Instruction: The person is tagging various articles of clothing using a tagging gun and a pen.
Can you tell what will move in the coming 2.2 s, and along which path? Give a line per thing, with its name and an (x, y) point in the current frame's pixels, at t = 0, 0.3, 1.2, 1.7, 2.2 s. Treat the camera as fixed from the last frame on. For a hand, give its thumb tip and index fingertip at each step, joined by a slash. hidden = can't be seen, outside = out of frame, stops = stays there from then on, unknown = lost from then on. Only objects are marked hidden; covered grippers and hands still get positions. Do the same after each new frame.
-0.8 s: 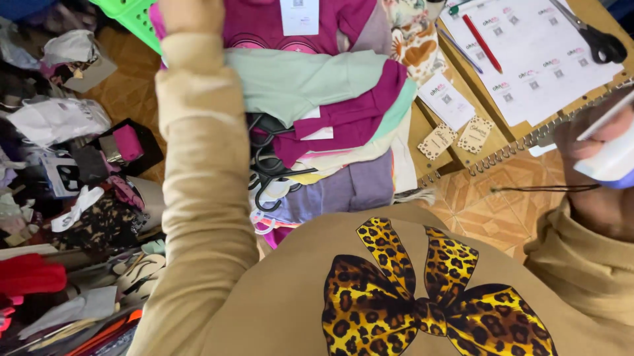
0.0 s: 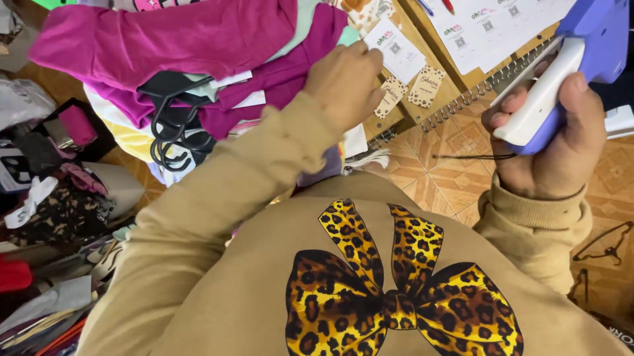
blue and white tagging gun: (575, 64) (579, 72) (560, 73) (557, 70) (457, 52)
white paper tag with QR code: (395, 50) (395, 50) (395, 50) (402, 23) (375, 18)
left hand: (373, 84)/(370, 63) (386, 47)/(370, 13) (377, 38)/(371, 13) (389, 20)/(388, 9) (377, 27)/outside
right hand: (581, 81)/(549, 62) (587, 90)/(554, 75) (567, 88)/(536, 75) (559, 84)/(532, 72) (436, 85)/(435, 76)

